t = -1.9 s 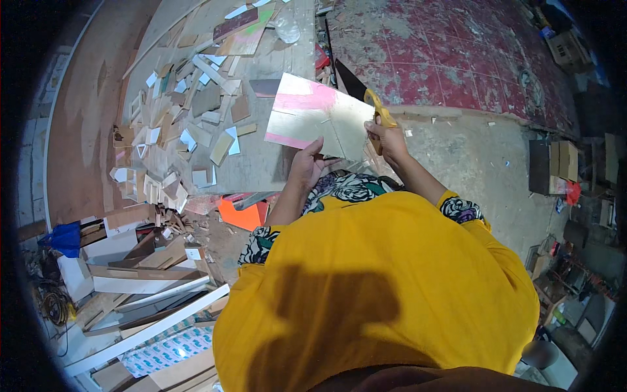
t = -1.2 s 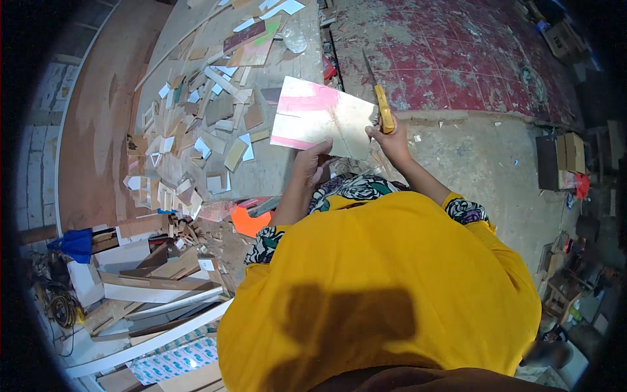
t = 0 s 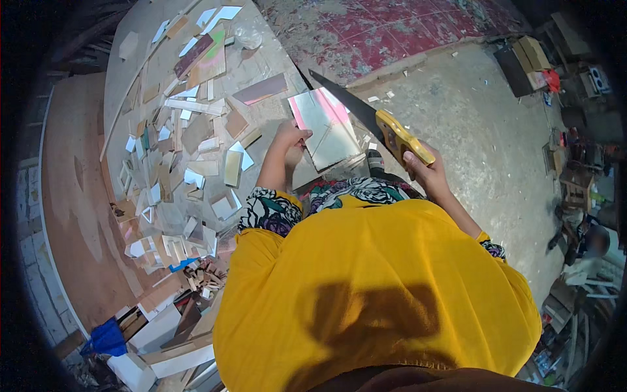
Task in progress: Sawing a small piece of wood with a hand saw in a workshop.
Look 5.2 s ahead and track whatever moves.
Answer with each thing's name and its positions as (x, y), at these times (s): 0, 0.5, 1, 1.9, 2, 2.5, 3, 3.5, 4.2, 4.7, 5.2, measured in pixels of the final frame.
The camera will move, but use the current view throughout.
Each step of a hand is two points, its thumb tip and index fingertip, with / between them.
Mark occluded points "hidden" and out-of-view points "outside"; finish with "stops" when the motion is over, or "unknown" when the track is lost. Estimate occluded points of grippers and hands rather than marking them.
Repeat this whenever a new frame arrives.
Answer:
pale plywood board with pink paint: (324, 127) (329, 128) (323, 127) (234, 153) (228, 152) (215, 177) (220, 182) (215, 139) (242, 116) (227, 128) (223, 135)
hand saw with yellow handle: (374, 120) (358, 142) (336, 127) (259, 130) (257, 130) (225, 102) stops
mauve-brown wood strip: (261, 89) (261, 89) (261, 89) (261, 89) (261, 89) (251, 91) (237, 76) (223, 108) (222, 141) (206, 164) (202, 171)
left hand: (311, 134)/(306, 130) (315, 134)/(304, 130) (305, 128)/(301, 132) (227, 179)/(224, 176) (227, 180)/(224, 176) (215, 199)/(207, 197) (227, 203)/(219, 201) (224, 153)/(222, 149) (240, 150)/(241, 142) (232, 165)/(228, 151) (221, 172)/(218, 154)
right hand: (406, 154)/(403, 151) (396, 174)/(394, 170) (380, 168)/(384, 162) (302, 151)/(295, 142) (295, 141)/(288, 133) (274, 89)/(266, 78) (264, 63)/(259, 60) (257, 99)/(253, 93) (256, 131)/(253, 122) (263, 168)/(239, 136) (263, 162)/(248, 140)

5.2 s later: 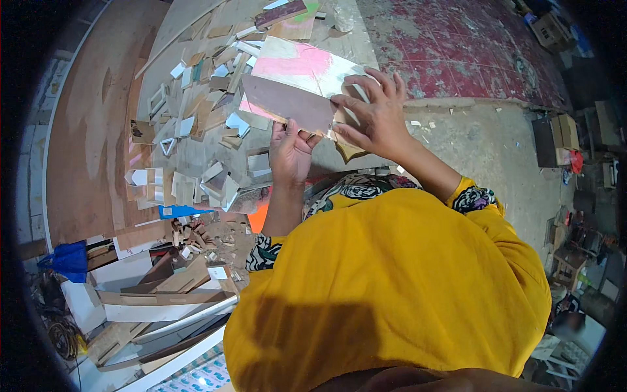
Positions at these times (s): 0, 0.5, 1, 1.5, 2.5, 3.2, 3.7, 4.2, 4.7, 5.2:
pale plywood board with pink paint: (312, 86) (312, 94) (330, 104) (355, 132) (356, 135) (357, 132) (358, 132) (361, 131) stops
mauve-brown wood strip: (288, 105) (294, 109) (302, 109) (331, 120) (333, 117) (336, 115) (337, 115) (340, 116) (343, 118) (346, 119)
left hand: (290, 121)/(290, 104) (290, 126)/(292, 107) (295, 129)/(297, 108) (316, 135)/(322, 119) (315, 122)/(324, 111) (326, 123)/(329, 112) (316, 118)/(327, 110) (324, 123)/(332, 113) (330, 126)/(333, 111) (337, 129)/(335, 105)
right hand: (342, 127)/(339, 100) (349, 127)/(341, 106) (362, 124)/(363, 79) (359, 94)/(349, 54) (348, 79)/(335, 63) (350, 71)/(340, 60) (355, 68)/(343, 60) (348, 65)/(339, 61) stops

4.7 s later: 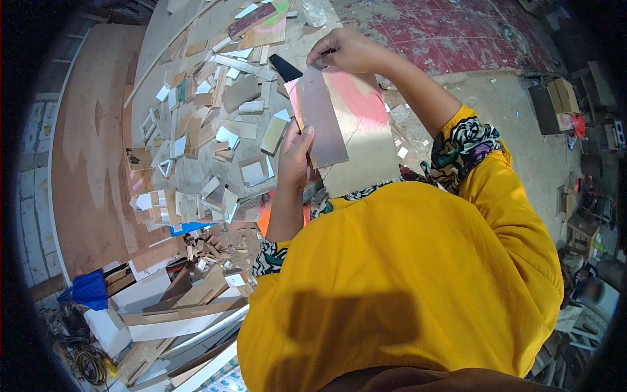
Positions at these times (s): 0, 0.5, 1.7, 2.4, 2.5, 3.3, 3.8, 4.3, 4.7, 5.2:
pale plywood board with pink paint: (348, 127) (348, 128) (351, 129) (259, 159) (263, 160) (376, 130) (381, 132) (377, 129) (382, 130) (382, 129)
hand saw with yellow handle: (285, 68) (285, 68) (285, 68) (317, 103) (317, 101) (427, 135) (428, 155) (429, 128) (412, 132) (414, 133)
mauve-brown wood strip: (321, 119) (324, 120) (326, 118) (240, 172) (246, 174) (360, 122) (361, 122) (360, 122) (365, 122) (365, 121)
left hand: (311, 129)/(313, 112) (317, 131)/(313, 106) (322, 129)/(320, 111) (244, 178)/(234, 170) (249, 178)/(240, 171) (357, 126)/(354, 119) (358, 130)/(339, 110) (355, 129)/(352, 101) (358, 143)/(355, 101) (360, 142)/(352, 106)
right hand: (320, 62)/(311, 60) (319, 65)/(311, 65) (326, 68)/(315, 58) (340, 151)/(342, 143) (340, 152)/(344, 146) (440, 190)/(444, 184) (440, 208)/(442, 206) (425, 149)/(431, 149) (406, 144)/(411, 145) (406, 145)/(411, 144)

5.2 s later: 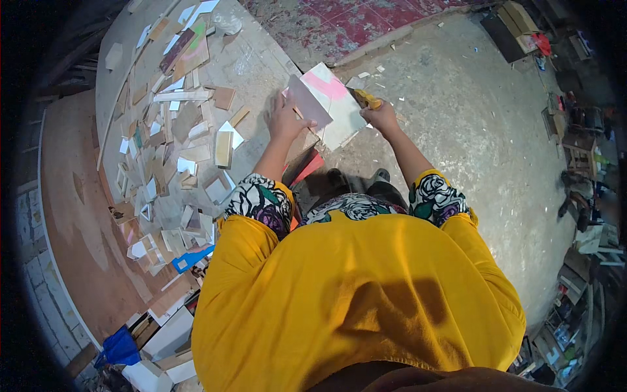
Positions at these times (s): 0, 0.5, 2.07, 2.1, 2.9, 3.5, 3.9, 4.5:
hand saw with yellow handle: (363, 98) (367, 106) (350, 107) (350, 106) (333, 99) (330, 94) (323, 98) (317, 85)
mauve-brown wood strip: (309, 104) (311, 102) (317, 106) (317, 106) (321, 107) (323, 108) (325, 109) (328, 104)
left hand: (311, 126)/(291, 94) (312, 122)/(301, 113) (314, 122)/(306, 86) stops
right hand: (359, 113)/(365, 110) (360, 120)/(365, 118) (374, 138)/(375, 138) (375, 139)/(376, 138) (346, 124)/(354, 125) (349, 120)/(354, 121) (338, 119)/(351, 122) (333, 103)/(345, 106)

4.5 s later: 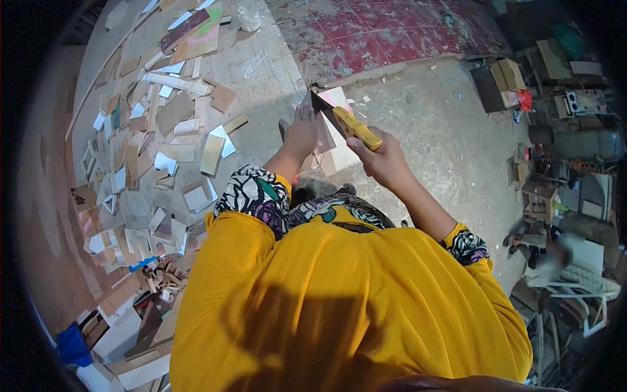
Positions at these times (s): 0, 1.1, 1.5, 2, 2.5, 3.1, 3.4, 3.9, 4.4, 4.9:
hand saw with yellow handle: (339, 120) (346, 134) (349, 108) (336, 106) (335, 109) (331, 113) (328, 121) (344, 139) (373, 165) (380, 172)
right hand: (349, 142)/(356, 145) (361, 166)/(362, 167) (361, 106)/(362, 113) (343, 105)/(343, 113) (342, 109)/(340, 112) (335, 132)/(338, 132) (334, 153)/(341, 153) (358, 183)/(360, 180) (392, 208)/(395, 207) (401, 218)/(403, 215)

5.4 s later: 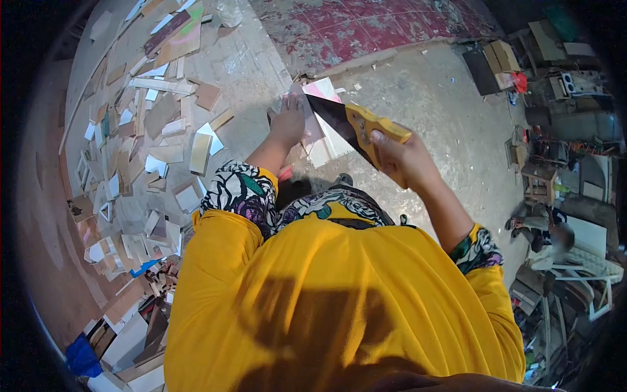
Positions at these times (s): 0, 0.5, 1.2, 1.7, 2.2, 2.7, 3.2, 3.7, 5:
hand saw with yellow handle: (351, 124) (339, 118) (334, 109) (330, 115) (331, 124) (336, 119) (336, 113) (328, 115) (334, 117)
right hand: (370, 138)/(368, 137) (357, 112)/(354, 115) (352, 119)/(354, 118) (342, 140)/(347, 137) (344, 162)/(350, 157) (350, 154)/(355, 152) (351, 123)/(349, 121) (338, 146)/(344, 144) (349, 140)/(352, 138)

